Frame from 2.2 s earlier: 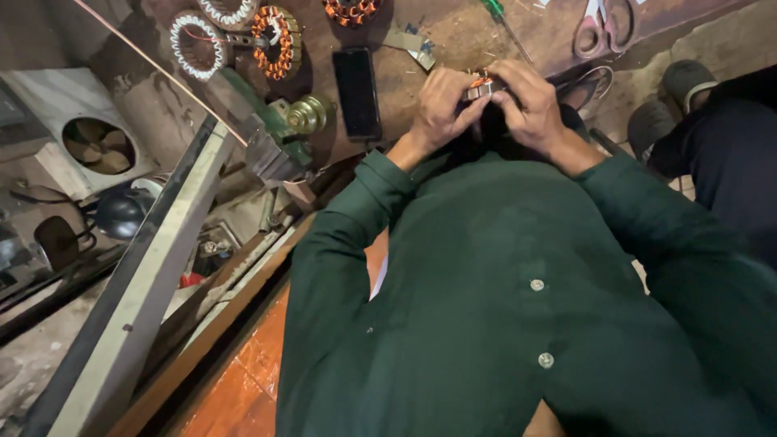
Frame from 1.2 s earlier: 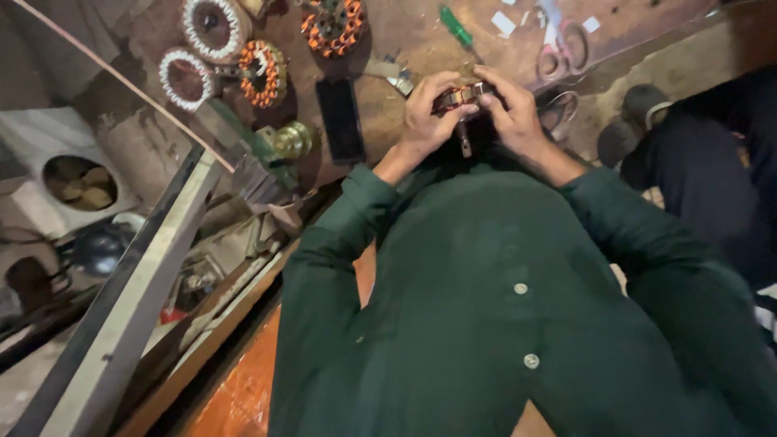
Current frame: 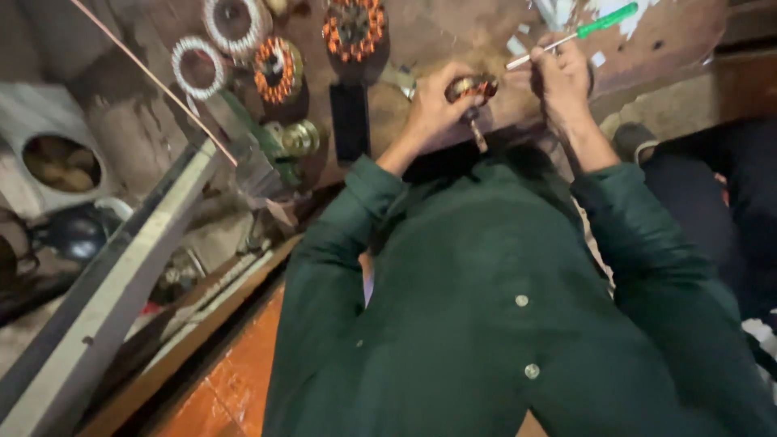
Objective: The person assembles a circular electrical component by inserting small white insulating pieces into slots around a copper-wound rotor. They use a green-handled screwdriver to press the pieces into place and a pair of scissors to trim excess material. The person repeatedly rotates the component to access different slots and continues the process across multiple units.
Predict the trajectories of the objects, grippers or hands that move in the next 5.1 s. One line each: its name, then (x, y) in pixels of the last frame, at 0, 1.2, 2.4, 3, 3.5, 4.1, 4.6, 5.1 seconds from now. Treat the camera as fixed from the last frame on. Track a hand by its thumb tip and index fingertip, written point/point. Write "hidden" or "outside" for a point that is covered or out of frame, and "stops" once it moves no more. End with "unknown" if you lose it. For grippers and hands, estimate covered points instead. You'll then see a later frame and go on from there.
copper-wound rotor with shaft: (470, 90) (464, 91) (460, 91) (443, 79) (430, 89) stops
green-handled screwdriver: (575, 35) (528, 64) (520, 87) (486, 50) stops
pink-handled scissors: (552, 17) (552, 17) (552, 17) (552, 17) (557, 43) (552, 53) (548, 57) (542, 61)
left hand: (479, 98)/(472, 75) (464, 98)/(472, 72) (461, 98)/(469, 74) (446, 53)/(443, 32) (454, 51)/(442, 26) (479, 72)/(476, 49) (485, 86)/(481, 64) (485, 91)/(480, 68)
right hand: (536, 53)/(539, 47) (491, 79)/(500, 75) (488, 88)/(489, 81) (560, 26)/(565, 10) (570, 28)/(565, 9) (565, 27)/(574, 6) (563, 32)/(580, 21) (554, 27)/(570, 19)

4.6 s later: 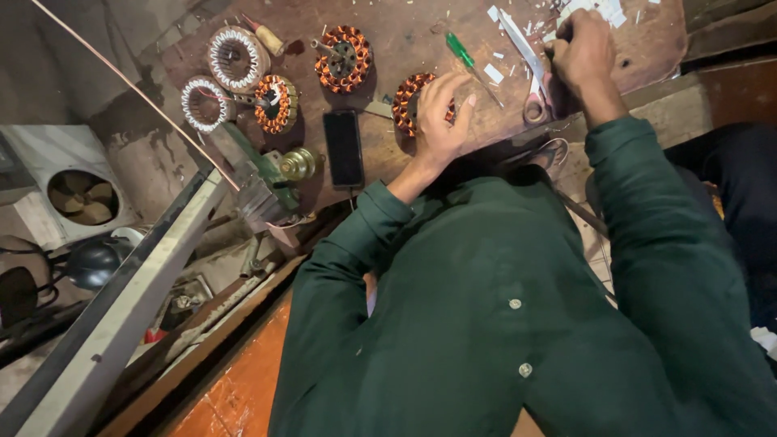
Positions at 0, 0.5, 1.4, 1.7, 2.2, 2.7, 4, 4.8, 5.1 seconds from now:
pink-handled scissors: (535, 69) (530, 76) (496, 67) (508, 72) (510, 81) (465, 123) (458, 98) stops
small white insulating piece: hidden hidden (473, 41) (453, 22) (457, 58) (481, 73) (465, 89) (480, 68) (485, 101)
left hand: (471, 100)/(465, 78) (471, 104)/(465, 82) (473, 35)/(470, 19) (453, 11)/outside (455, 59)/(457, 43) (471, 76)/(474, 63) (463, 91)/(465, 73) (403, 56)/(377, 48) (434, 104)/(427, 84)
right hand: (549, 45)/(565, 34) (540, 41)/(555, 32) (513, 56)/(522, 37) (524, 92)/(536, 19) (523, 105)/(537, 59) (487, 143)/(488, 82) (474, 83)/(473, 84) (493, 72)/(494, 68) (489, 104)/(491, 97)

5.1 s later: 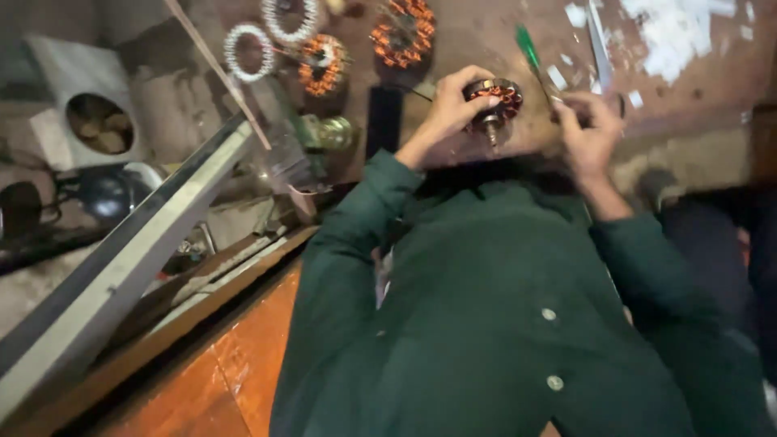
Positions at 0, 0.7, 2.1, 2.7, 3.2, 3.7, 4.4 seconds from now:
copper-wound rotor with shaft: (492, 100) (506, 117) (514, 108) (518, 107) (521, 120) (517, 126) (526, 116)
small white insulating piece: (556, 101) (521, 125) hidden hidden (517, 128) (511, 141) hidden
left hand: (501, 93)/(498, 70) (504, 128)/(513, 104) (515, 117)/(519, 96) (505, 120)/(516, 94) (510, 141)/(515, 114) (507, 150)/(502, 126) (512, 146)/(508, 112)
right hand: (560, 105)/(565, 97) (525, 132)/(525, 125) (537, 122)/(529, 114) (529, 128)/(521, 112) (533, 132)/(549, 101) (519, 146)/(526, 117) (524, 137)/(530, 104)

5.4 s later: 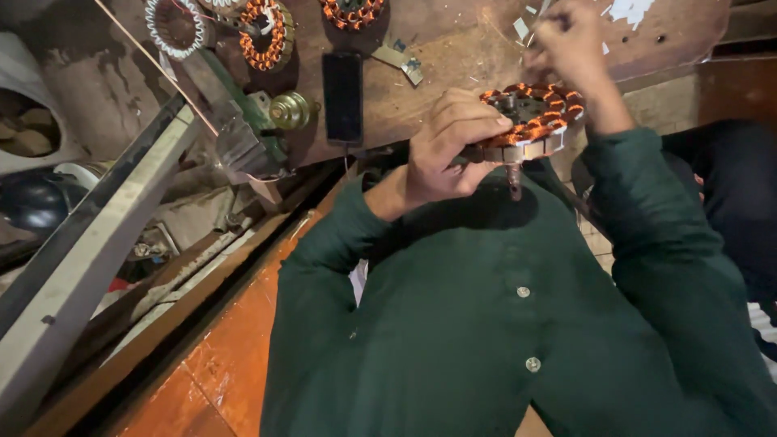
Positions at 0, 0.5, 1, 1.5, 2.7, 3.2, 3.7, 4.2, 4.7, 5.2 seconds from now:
copper-wound rotor with shaft: (524, 123) (498, 139) (500, 156) (502, 167) (462, 115) (462, 89) (465, 95) (466, 98) (469, 84) (446, 82)
green-handled screwdriver: (539, 17) (668, 106) (699, 155) (675, 206) hidden hidden hidden hidden hidden (513, 109)
left hand: (503, 151)/(498, 122) (489, 166)/(492, 143) (500, 188)/(507, 166) (499, 199)/(499, 186) (464, 130)/(462, 105) (468, 101)/(464, 75) (466, 109)/(465, 80) (467, 108)/(467, 80) (476, 88)/(470, 58) (454, 79)/(448, 47)
right hand: (538, 22)/(539, 20) (599, 132)/(637, 116) (612, 169)/(622, 163) (606, 207)/(593, 197) (604, 94)/(599, 95) (498, 106)/(481, 101) (490, 102)/(478, 112) (488, 101)/(476, 112) (487, 80)/(482, 99) (512, 65)/(507, 55)

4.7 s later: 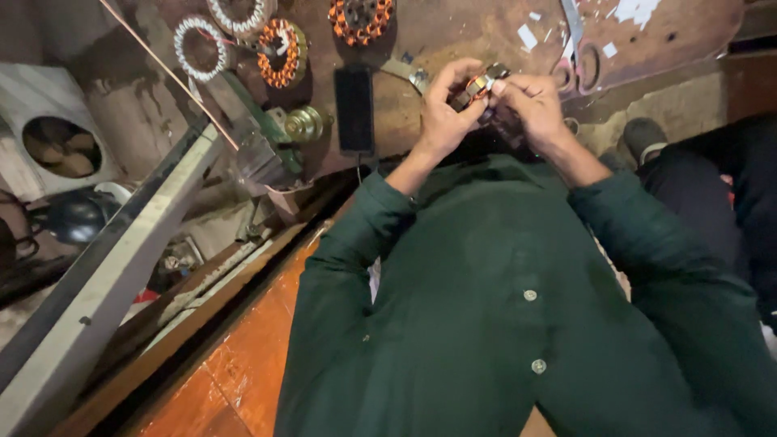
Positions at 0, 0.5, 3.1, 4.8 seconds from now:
copper-wound rotor with shaft: (480, 90) (458, 89) (469, 53) (444, 68)
left hand: (487, 93)/(480, 64) (465, 86)/(458, 55) (479, 50)/(470, 40) (446, 74)/(441, 48)
right hand: (498, 85)/(494, 104) (526, 70)/(520, 59) (514, 36)/(515, 30) (519, 24)/(517, 20)

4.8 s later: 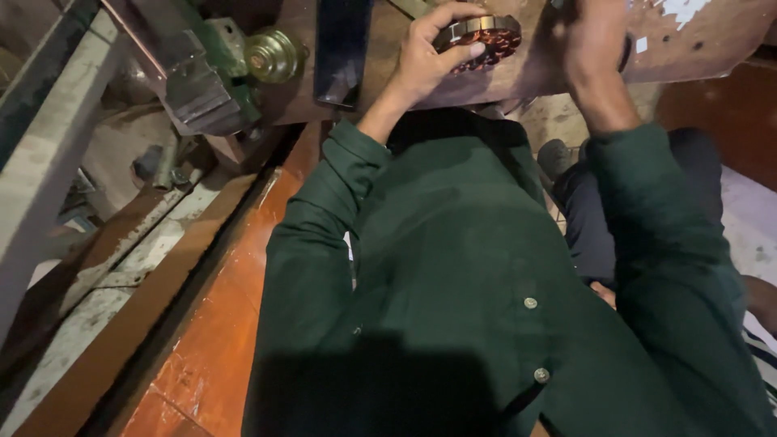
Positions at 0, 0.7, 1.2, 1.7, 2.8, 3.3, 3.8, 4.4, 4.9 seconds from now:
copper-wound rotor with shaft: (478, 40) (484, 29) (483, 28) (483, 28) (489, 90) (499, 61) (501, 41) (490, 46) (503, 41)
small white insulating piece: hidden (500, 29) (498, 24) (494, 20) (497, 93) hidden hidden hidden hidden
left hand: (480, 48)/(481, 12) (491, 41)/(488, 19) (492, 35)/(490, 27) (497, 34)/(491, 25) (493, 104)/(487, 74) (492, 80)/(494, 46) (503, 54)/(497, 24) (506, 53)/(501, 35) (502, 55)/(496, 33)
right hand: outside (525, 33)/(518, 32) (531, 35)/(514, 28) (518, 27)/(503, 25) (503, 100)/(510, 69) (520, 71)/(526, 36) unknown

